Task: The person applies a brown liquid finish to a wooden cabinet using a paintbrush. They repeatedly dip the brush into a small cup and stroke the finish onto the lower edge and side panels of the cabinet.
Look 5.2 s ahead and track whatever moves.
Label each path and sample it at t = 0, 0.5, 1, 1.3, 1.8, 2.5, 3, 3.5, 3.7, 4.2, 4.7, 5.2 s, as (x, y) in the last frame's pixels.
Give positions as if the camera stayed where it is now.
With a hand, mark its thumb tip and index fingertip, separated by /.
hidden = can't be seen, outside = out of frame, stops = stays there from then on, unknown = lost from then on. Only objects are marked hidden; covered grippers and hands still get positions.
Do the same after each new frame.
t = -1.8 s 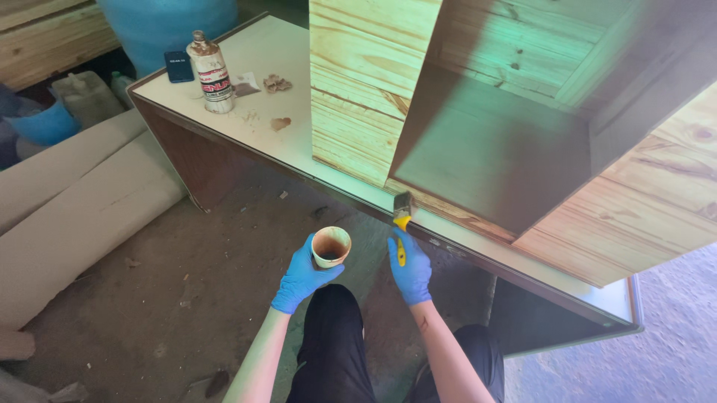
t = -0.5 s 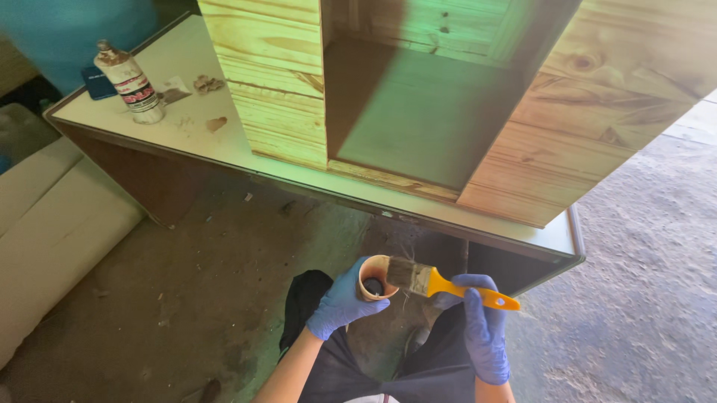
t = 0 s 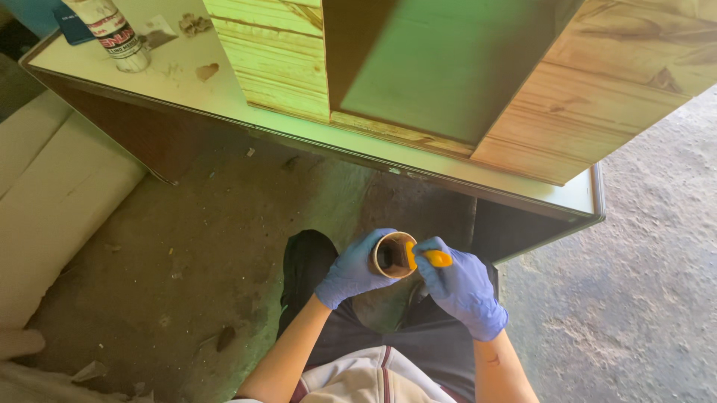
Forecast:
small paper cup: (394, 255) (400, 256) (394, 245) (378, 226) (356, 184) (352, 115) (338, 137) (337, 144) (335, 146) (336, 149) (335, 154) (333, 155)
yellow-handled paintbrush: (418, 256) (411, 253) (419, 247) (433, 229) (440, 169) outside outside outside outside outside outside outside
left hand: (410, 274)/(403, 236) (412, 271)/(405, 238) (405, 263)/(397, 232) (386, 246)/(379, 214) (370, 206)/(358, 171) (373, 141)/(359, 99) (358, 161)/(344, 121) (361, 163)/(344, 123) (359, 165)/(343, 125) (357, 171)/(344, 135) (357, 173)/(344, 138) (354, 176)/(339, 139)
right hand: (418, 260)/(422, 258) (413, 257)/(415, 255) (424, 253)/(422, 251) (446, 240)/(439, 231) (477, 181)/(457, 171) outside outside outside outside outside outside outside

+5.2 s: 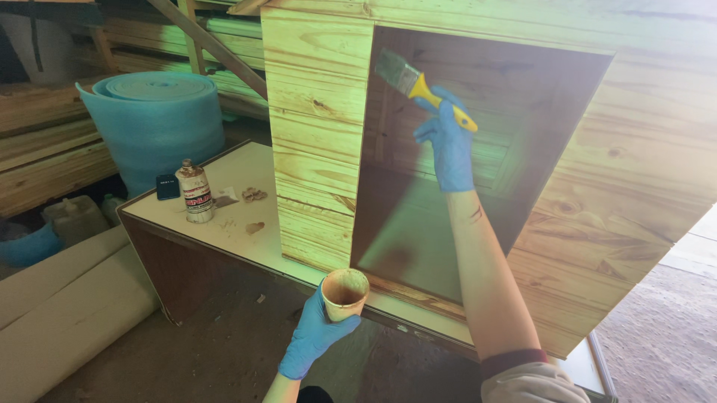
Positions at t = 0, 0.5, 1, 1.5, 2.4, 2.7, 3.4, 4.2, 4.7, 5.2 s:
small paper cup: (344, 294) (341, 295) (343, 296) (338, 307) (335, 311) (332, 312) (339, 312) (333, 313) (335, 304) (337, 304)
yellow-handled paintbrush: (423, 92) (407, 123) (414, 97) (413, 138) (402, 149) (416, 101) (393, 169) (411, 132) (391, 189) (390, 167)
left hand: (361, 315)/(351, 282) (357, 314)/(347, 279) (361, 314)/(351, 284) (353, 328)/(344, 294) (351, 330)/(340, 295) (348, 331)/(336, 295) (359, 342)/(342, 301) (348, 332)/(337, 297) (353, 332)/(339, 294) (358, 331)/(342, 294)
right hand: (444, 102)/(433, 90) (427, 123)/(413, 118) (435, 96)/(420, 91) (431, 133)/(418, 132) (417, 139)/(405, 141) (435, 103)/(421, 97) (406, 165)/(398, 162) (426, 132)/(414, 128) (403, 186)/(396, 180) (403, 164)/(395, 159)

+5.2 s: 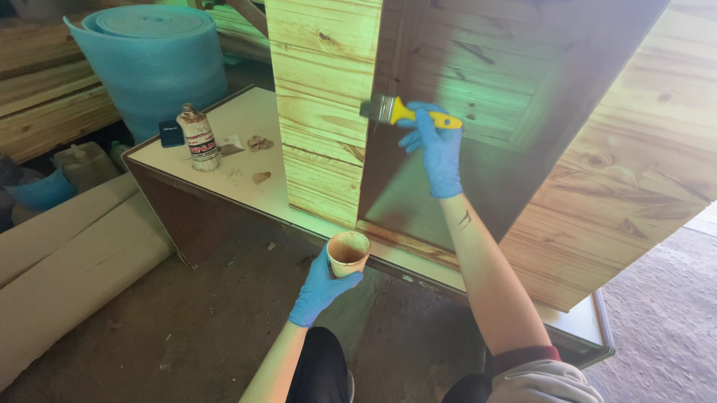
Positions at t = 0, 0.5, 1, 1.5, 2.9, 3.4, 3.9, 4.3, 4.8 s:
yellow-handled paintbrush: (407, 113) (407, 117) (404, 121) (411, 122) (404, 161) (396, 180) (394, 169) (405, 139) (396, 171)
right hand: (421, 110)/(413, 105) (420, 114)/(412, 109) (415, 127)/(408, 116) (421, 131)/(415, 120) (413, 169)/(406, 159) (406, 184)/(400, 175) (405, 175)/(398, 166) (417, 148)/(409, 137) (408, 171)/(400, 164)

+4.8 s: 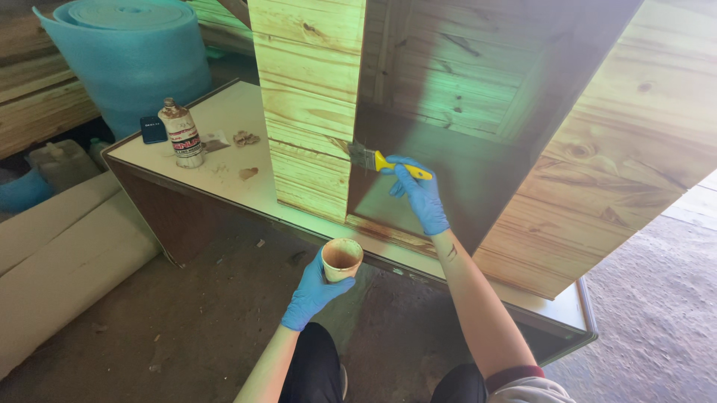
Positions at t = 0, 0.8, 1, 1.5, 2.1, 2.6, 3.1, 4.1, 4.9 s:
yellow-handled paintbrush: (387, 165) (387, 156) (389, 158) (389, 147) (378, 196) (378, 174) (377, 179) (372, 189) (380, 186)
right hand: (398, 164)/(391, 157) (398, 160)/(390, 152) (401, 160)/(394, 152) (400, 155)/(392, 144) (388, 197)/(381, 190) (387, 177)/(382, 170) (385, 179)/(380, 174) (376, 197)/(371, 186) (384, 198)/(380, 185)

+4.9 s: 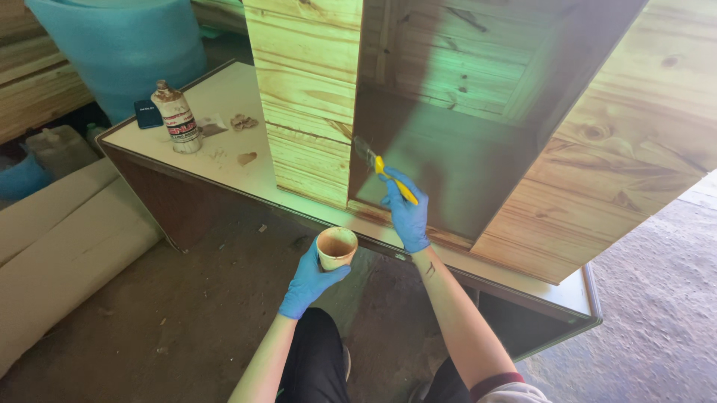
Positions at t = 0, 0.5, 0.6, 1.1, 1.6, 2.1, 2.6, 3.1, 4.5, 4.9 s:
small paper cup: (336, 247) (337, 249) (339, 252) (338, 260) (337, 262) (338, 257) (338, 258) (335, 259) (331, 261) (355, 298)
yellow-handled paintbrush: (383, 170) (371, 196) (371, 204) (371, 189) (368, 198) (386, 164) (372, 201) (366, 204) (365, 221) (408, 284)
left hand: (354, 269)/(339, 237) (355, 270)/(340, 238) (356, 274)/(340, 242) (355, 281)/(340, 252) (355, 282)/(338, 252) (355, 277)/(339, 248) (356, 279)/(339, 247) (353, 278)/(336, 250) (348, 280)/(331, 252) (372, 321)/(360, 283)
right hand: (387, 182)/(383, 169) (378, 204)/(374, 192) (377, 211)/(373, 200) (377, 193)/(373, 184) (371, 199)/(370, 194) (393, 173)/(388, 162) (376, 205)/(373, 198) (367, 212)/(366, 202) (367, 227)/(366, 219) (413, 275)/(411, 276)

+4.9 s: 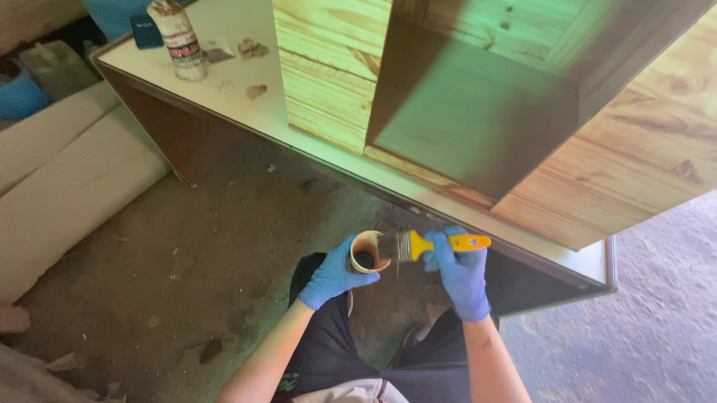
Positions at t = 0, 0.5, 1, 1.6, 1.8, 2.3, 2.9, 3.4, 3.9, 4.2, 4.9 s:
small paper cup: (369, 253) (393, 298) (392, 300) (390, 295) (383, 285) (355, 225) (350, 222) stops
yellow-handled paintbrush: (426, 245) (422, 296) (407, 301) (410, 295) (416, 290) (423, 205) (386, 172) (394, 164) (388, 160) (403, 132) (392, 143)
left hand: (384, 277)/(375, 239) (400, 320)/(399, 278) (399, 322)/(399, 280) (399, 314)/(395, 279) (394, 306)/(389, 268) (369, 246)/(352, 219) (366, 241)/(349, 215) (363, 244)/(346, 215) stops
right hand: (433, 237)/(430, 237) (425, 288)/(426, 295) (409, 292)/(413, 301) (414, 289)/(418, 301) (420, 284)/(419, 288) (435, 215)/(426, 203) (393, 178)/(391, 169) (402, 175)/(400, 163) (397, 169)/(394, 157) (412, 148)/(410, 133) (399, 151)/(397, 139)

